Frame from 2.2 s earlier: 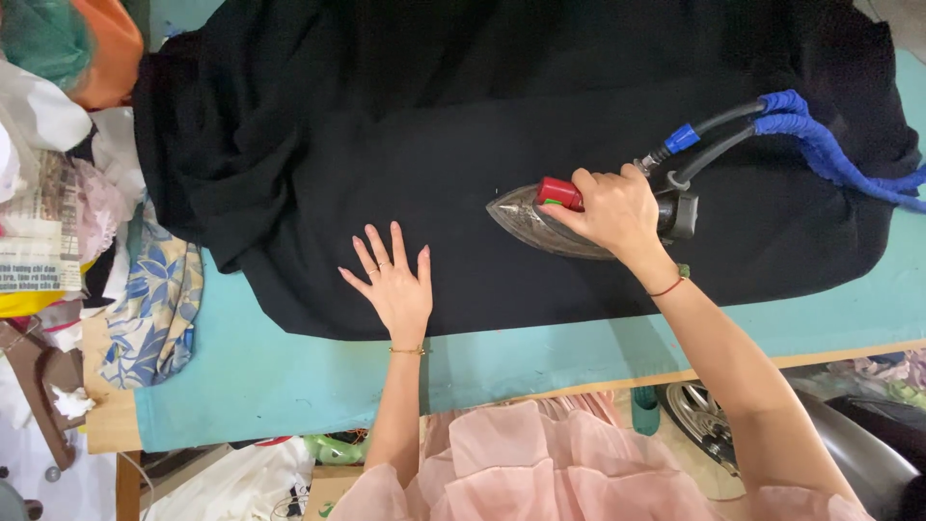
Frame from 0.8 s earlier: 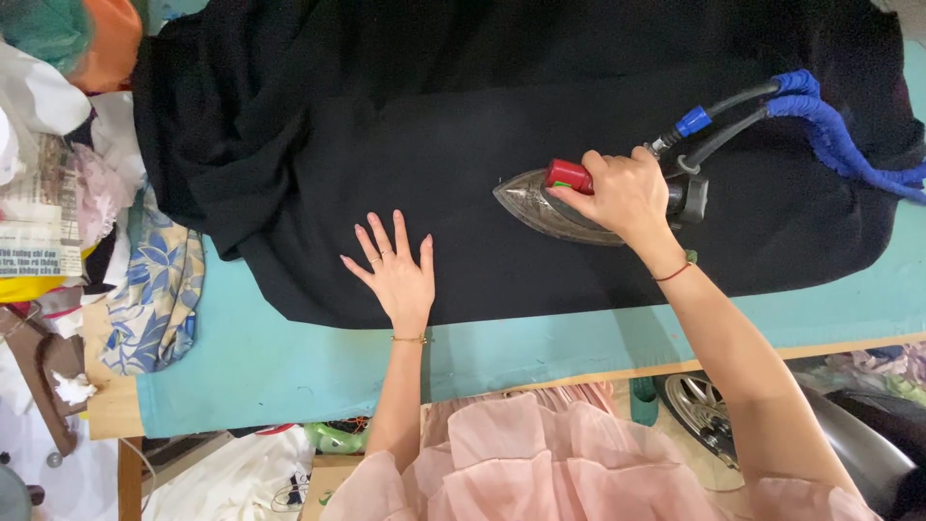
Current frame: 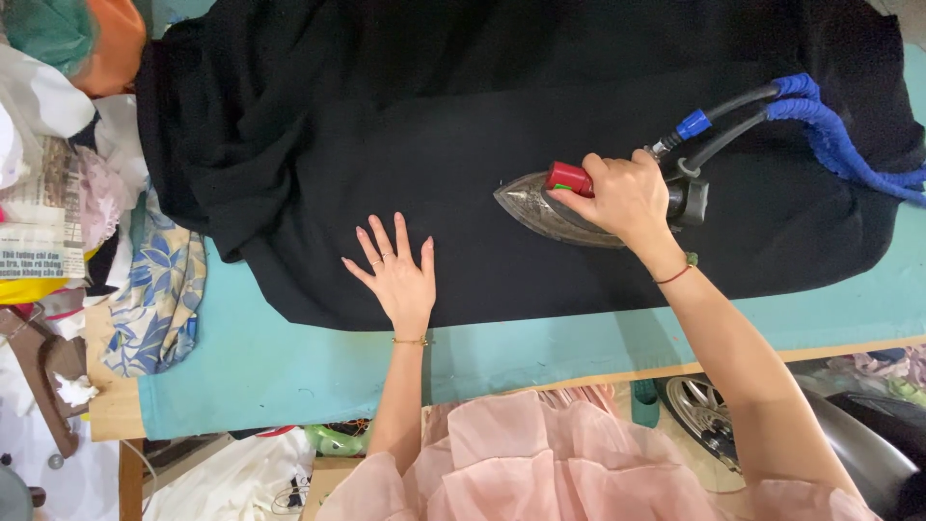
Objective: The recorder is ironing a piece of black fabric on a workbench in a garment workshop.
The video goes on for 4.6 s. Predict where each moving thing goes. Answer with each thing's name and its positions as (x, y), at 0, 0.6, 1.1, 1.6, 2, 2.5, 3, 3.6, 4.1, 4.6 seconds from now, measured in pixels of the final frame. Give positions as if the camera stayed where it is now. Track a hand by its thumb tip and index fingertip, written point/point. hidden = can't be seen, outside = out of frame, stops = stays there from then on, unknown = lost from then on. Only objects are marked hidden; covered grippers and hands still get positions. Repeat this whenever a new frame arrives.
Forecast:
steam iron with red handle: (595, 204) (602, 194) (648, 256) (692, 179) (658, 205) (663, 184) (655, 197) (645, 206) stops
right hand: (551, 193)/(599, 185) (558, 180)/(605, 175) (604, 246)/(652, 241) (647, 165)/(697, 161) (613, 200)/(660, 186) (620, 165)/(671, 163) (613, 179)/(665, 179) (603, 193)/(652, 191) stops

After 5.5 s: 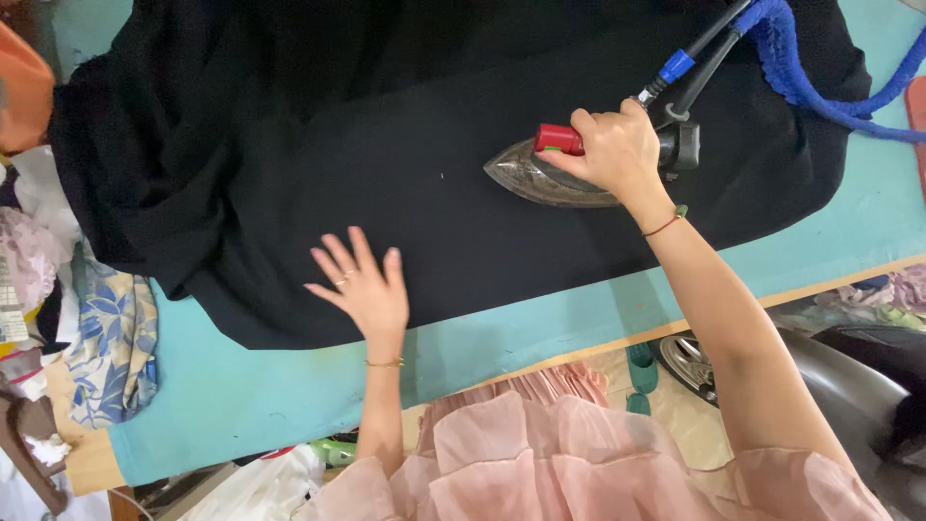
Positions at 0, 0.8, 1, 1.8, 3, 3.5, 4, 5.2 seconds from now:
steam iron with red handle: (586, 165) (784, 265) (907, 256) outside hidden hidden hidden (765, 30)
large black fabric: (446, 148) (446, 148) (446, 148) (446, 148) (422, 152) (543, 193) (535, 181) (521, 186)
left hand: (396, 252)/(354, 230) (490, 299)/(465, 268) (483, 300)/(458, 270) (484, 318)/(449, 292) (230, 313)/(244, 301) (295, 261)/(295, 243) (375, 130)/(343, 88) (212, 284)/(228, 256)
right hand: (539, 152)/(591, 145) (721, 269)/(728, 246) (857, 271)/(861, 239) outside (513, 266)/(492, 275) unknown

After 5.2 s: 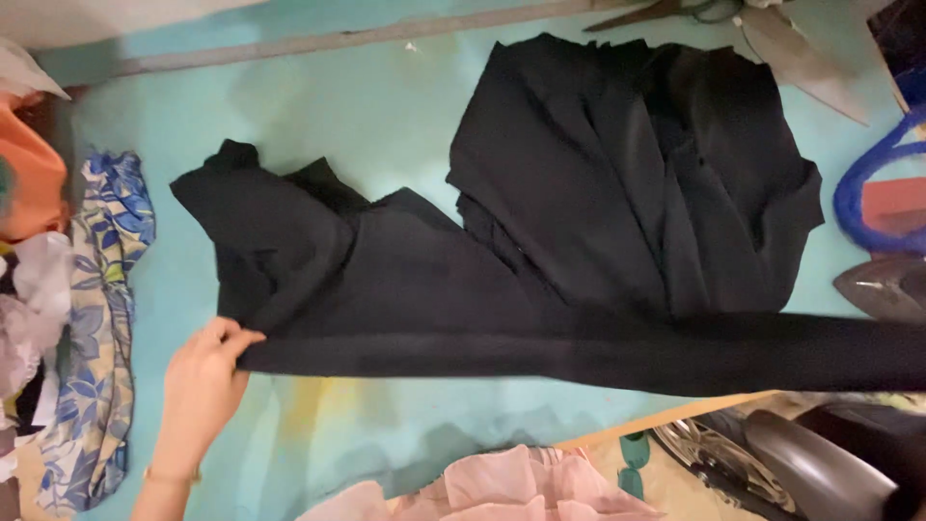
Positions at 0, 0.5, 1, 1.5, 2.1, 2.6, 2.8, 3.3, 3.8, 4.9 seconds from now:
steam iron with red handle: (900, 289) (900, 289) (900, 289) (900, 289) (900, 289) (900, 289) (900, 289) (900, 289) (797, 232) (428, 214)
large black fabric: (543, 268) (458, 53) (427, 57) (416, 152) (416, 171) (437, 184) stops
left hand: (240, 358)/(260, 330) outside outside/(0, 235) (157, 306)/(157, 281) (207, 412)/(192, 386) (350, 263)/(336, 238) (276, 275)/(254, 251) (364, 303)/(338, 277) (528, 323)/(511, 282) (480, 331)/(461, 299)

